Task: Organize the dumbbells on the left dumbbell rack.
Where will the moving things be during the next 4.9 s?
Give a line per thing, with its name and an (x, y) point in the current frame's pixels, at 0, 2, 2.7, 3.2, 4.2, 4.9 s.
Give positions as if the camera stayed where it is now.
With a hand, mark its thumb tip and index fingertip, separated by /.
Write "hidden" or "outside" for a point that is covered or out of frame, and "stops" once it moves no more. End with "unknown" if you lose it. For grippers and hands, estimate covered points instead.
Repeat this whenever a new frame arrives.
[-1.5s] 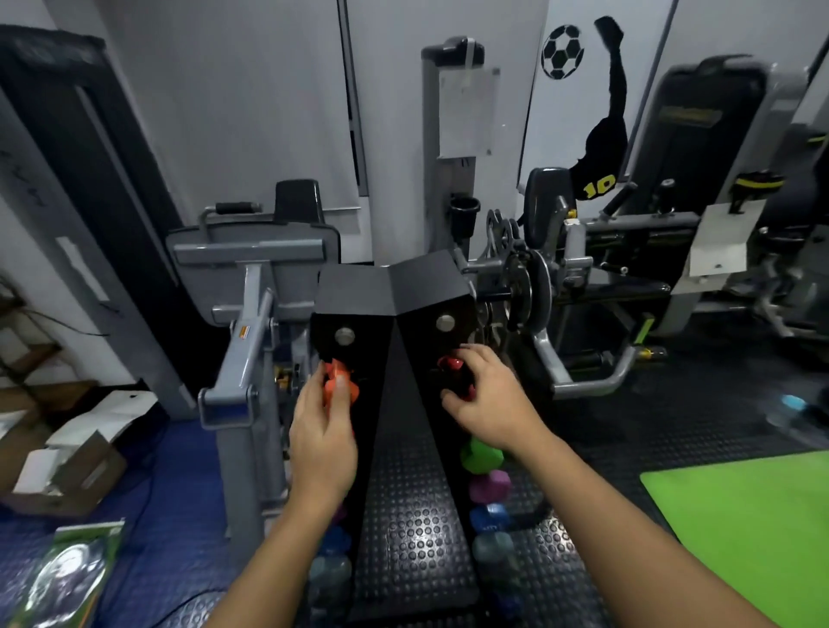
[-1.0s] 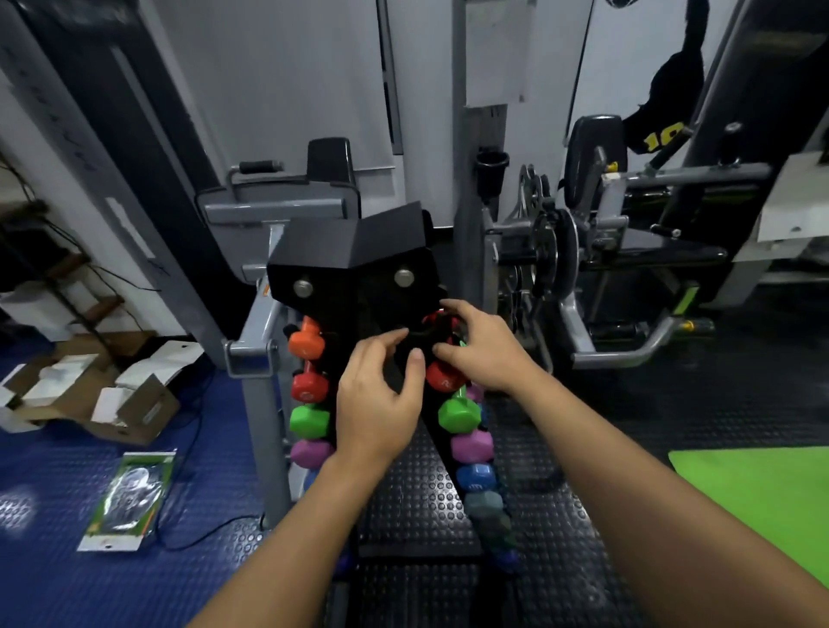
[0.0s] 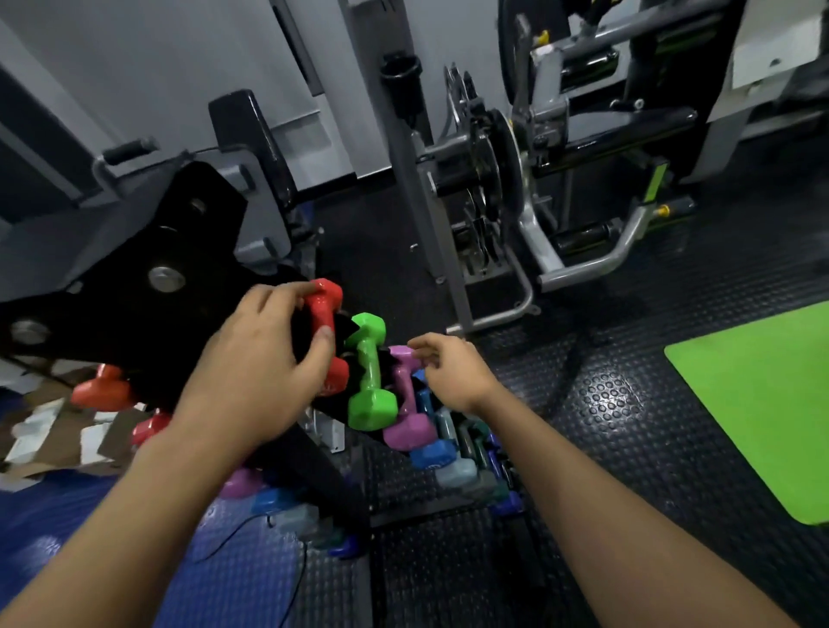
left hand: (327, 332)/(314, 292) (438, 403)/(427, 385) (436, 411)/(427, 380) (385, 372)/(375, 364) (394, 373)/(378, 377) (395, 375)/(375, 376)
right hand: (439, 370)/(413, 347) (413, 403)/(413, 397) (403, 394)/(402, 401) (412, 416)/(400, 416) stops

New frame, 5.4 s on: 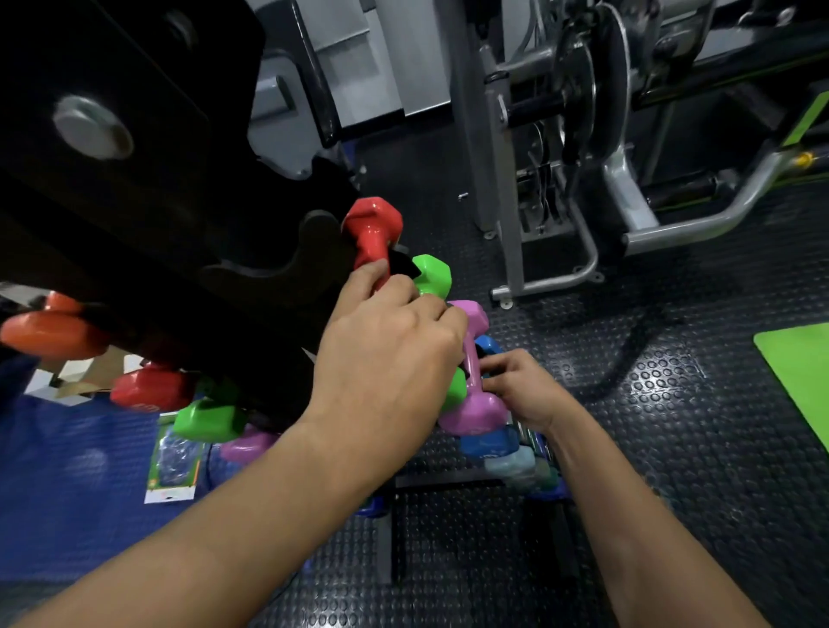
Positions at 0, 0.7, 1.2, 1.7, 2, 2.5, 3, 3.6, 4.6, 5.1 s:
small orange dumbbell: hidden (506, 383) (551, 373) (572, 351) (582, 276) (490, 121) (300, 133) (245, 226) (295, 229) (295, 231)
left hand: (442, 352)/(439, 348) (446, 351)/(439, 345) (544, 376)/(530, 354) (547, 358)/(528, 331) (584, 287)/(541, 250) (500, 121)/(387, 28) (280, 188)/(163, 117) (251, 241)/(137, 245) (314, 240)/(211, 213) (306, 242)/(197, 222)
right hand: (474, 394)/(456, 383) (536, 375)/(518, 365) (539, 372)/(538, 363) (609, 333)/(593, 331) (618, 263)/(613, 239) (555, 85)/(549, 75) (365, 94)/(364, 87) (283, 138)/(262, 130) (315, 153)/(271, 157) (286, 142)/(273, 149)

